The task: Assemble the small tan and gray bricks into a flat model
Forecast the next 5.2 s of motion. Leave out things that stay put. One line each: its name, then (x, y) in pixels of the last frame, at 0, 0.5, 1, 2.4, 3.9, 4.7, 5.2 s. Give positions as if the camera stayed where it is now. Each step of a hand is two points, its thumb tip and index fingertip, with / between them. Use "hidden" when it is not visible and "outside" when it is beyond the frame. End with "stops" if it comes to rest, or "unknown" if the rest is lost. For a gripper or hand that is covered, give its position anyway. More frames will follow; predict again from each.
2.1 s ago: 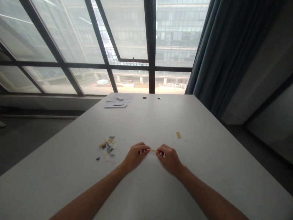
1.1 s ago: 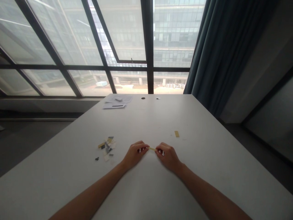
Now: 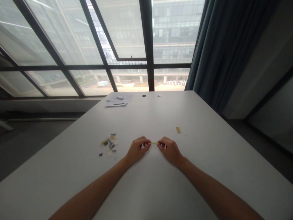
long thin tan brick: (154, 144) (160, 133) (184, 125) (182, 130) stops
left hand: (150, 144)/(151, 144) (156, 133)/(157, 133) (171, 127)/(172, 126) (175, 130)/(176, 129) stops
right hand: (159, 144)/(158, 146) (164, 135)/(163, 136) (186, 128)/(186, 129) (183, 130)/(183, 131) (182, 130)/(180, 130) stops

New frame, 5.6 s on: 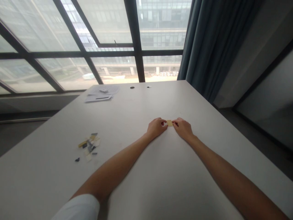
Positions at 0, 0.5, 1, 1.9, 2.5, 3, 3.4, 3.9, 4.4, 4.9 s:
left hand: (167, 125)/(167, 123) (165, 124)/(167, 123) (164, 124)/(167, 123) (146, 130)/(150, 128) (130, 153)/(135, 150) (130, 154)/(134, 150) (129, 154)/(134, 151) (93, 139)/(98, 136) (89, 154)/(88, 154) (88, 155)/(87, 155)
right hand: (174, 123)/(172, 123) (174, 123)/(173, 122) (175, 123)/(173, 122) (162, 127)/(158, 123) (139, 149)/(137, 149) stops

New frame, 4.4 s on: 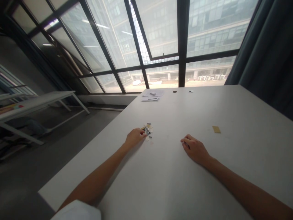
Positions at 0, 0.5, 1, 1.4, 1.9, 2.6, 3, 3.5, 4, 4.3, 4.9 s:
small cream plate brick: (146, 135) (146, 136) (162, 127) (185, 132) stops
left hand: (146, 134)/(145, 135) (145, 135)/(144, 135) (162, 126)/(159, 127) (185, 132)/(182, 133) (185, 137)/(185, 133) (184, 135)/(183, 132) stops
right hand: (184, 143)/(181, 143) (184, 143)/(181, 142) (183, 142)/(181, 140) (188, 135)/(188, 131) (189, 136)/(186, 136) (189, 137)/(186, 135) (189, 137)/(187, 135) (189, 137)/(187, 136) stops

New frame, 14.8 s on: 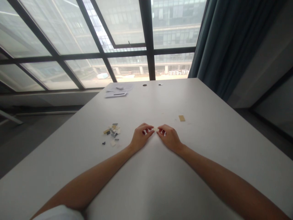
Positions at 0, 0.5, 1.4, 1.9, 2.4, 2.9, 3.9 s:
small cream plate brick: (156, 130) (154, 129) (184, 105) (187, 118) stops
left hand: (154, 131)/(154, 129) (152, 129)/(152, 127) (170, 113)/(170, 109) (173, 116)/(174, 114) (176, 119)/(176, 118) stops
right hand: (159, 132)/(157, 131) (155, 132)/(155, 130) (186, 106)/(186, 106) (187, 118)/(189, 119) (190, 117)/(188, 118) stops

